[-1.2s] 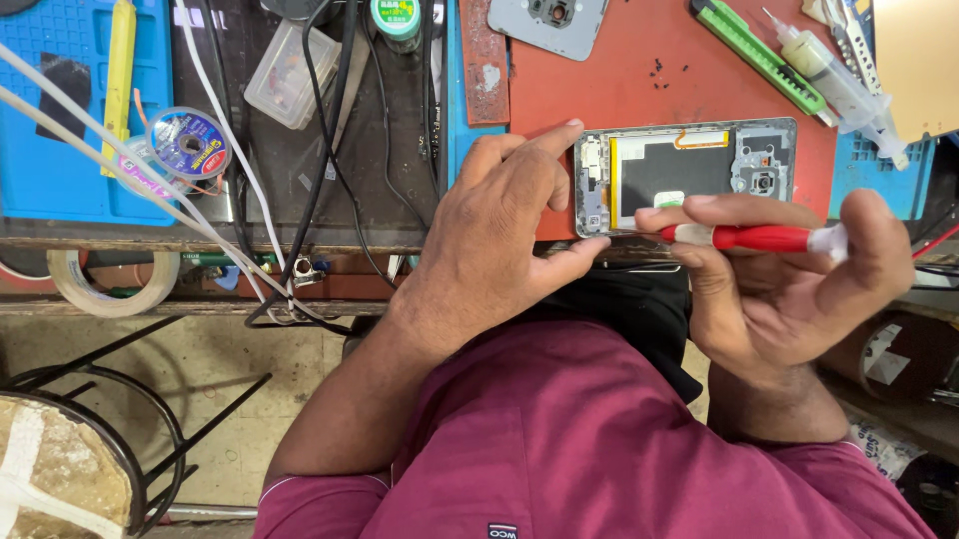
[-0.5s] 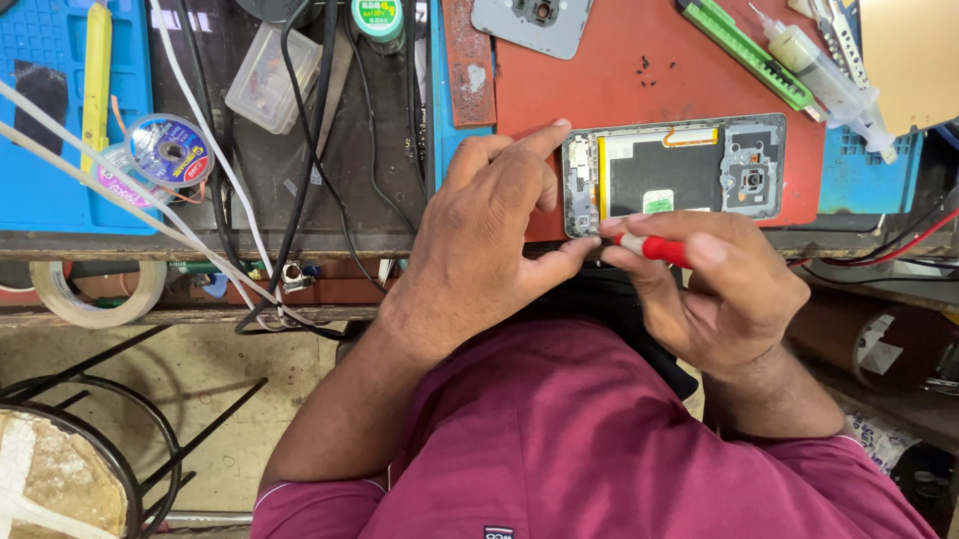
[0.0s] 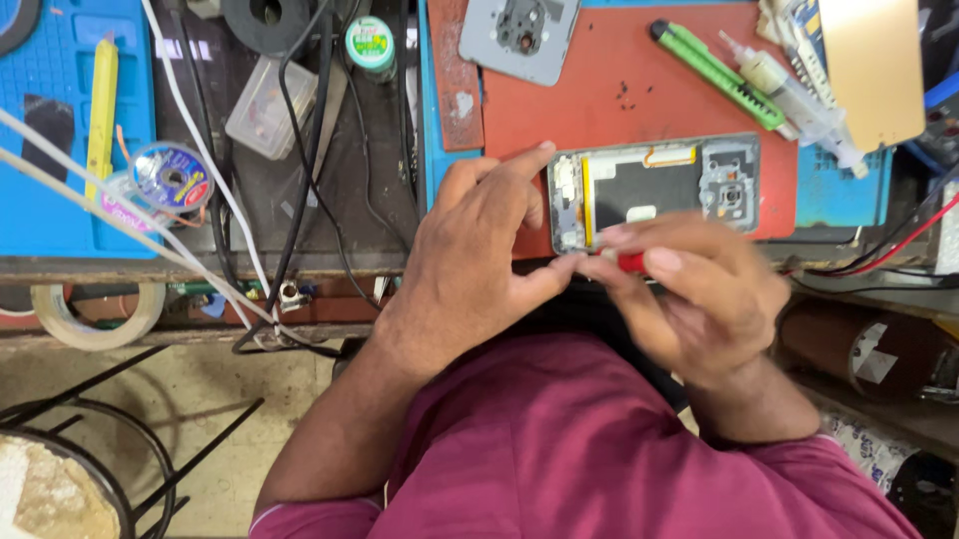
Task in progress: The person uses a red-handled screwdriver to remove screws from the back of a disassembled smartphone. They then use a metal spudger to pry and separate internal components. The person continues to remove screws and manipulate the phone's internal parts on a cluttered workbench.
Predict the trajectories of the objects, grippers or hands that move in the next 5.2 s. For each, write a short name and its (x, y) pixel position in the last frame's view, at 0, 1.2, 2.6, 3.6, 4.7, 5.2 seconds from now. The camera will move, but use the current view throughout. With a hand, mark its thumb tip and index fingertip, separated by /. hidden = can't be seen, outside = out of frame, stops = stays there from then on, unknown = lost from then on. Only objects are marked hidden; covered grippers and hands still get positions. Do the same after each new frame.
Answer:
red-handled screwdriver: (631, 262) (667, 262) outside stops
smartphone with its back cover off: (655, 190) (654, 187) (656, 216) (673, 149) (599, 125) (621, 106)
left hand: (569, 265)/(548, 149) (571, 262)/(546, 143) (567, 278)/(542, 165) (636, 213)/(532, 73) (641, 122)/outside (682, 123)/outside
right hand: (595, 270)/(664, 244) (612, 265)/(689, 205) (711, 264)/(727, 186) (723, 191)/(744, 150) (691, 228)/(697, 186) (694, 226)/(707, 180)

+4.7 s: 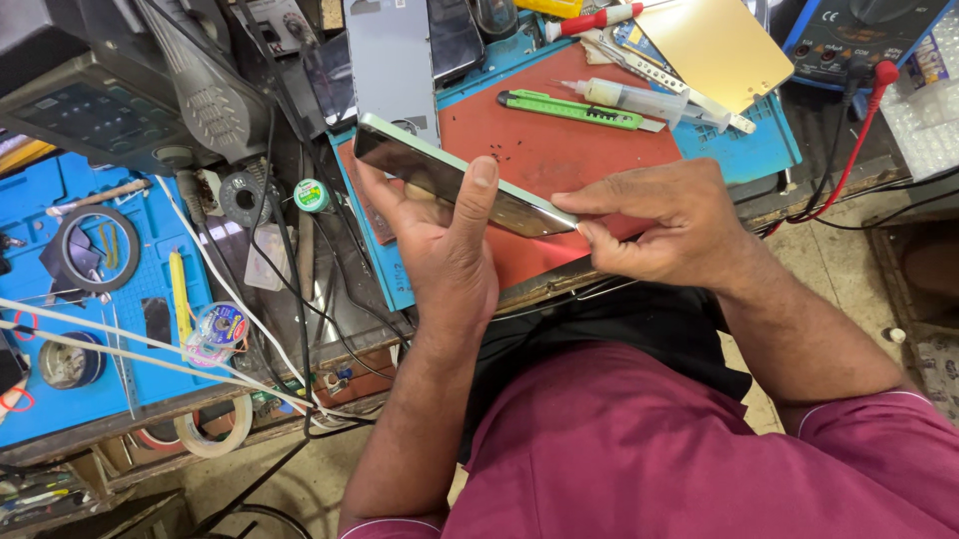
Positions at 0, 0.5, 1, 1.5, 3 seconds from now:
smartphone with its back cover off: (465, 183) (470, 165) (477, 160) (475, 156) (522, 148)
left hand: (485, 172)/(369, 128) (508, 163)/(365, 114) (543, 173)/(374, 102) (491, 167)/(370, 86) (565, 191)/(448, 40)
right hand: (589, 228)/(565, 196) (591, 226)/(569, 190) (593, 220)/(574, 188) (541, 184)/(529, 143) (605, 137)/(588, 96)

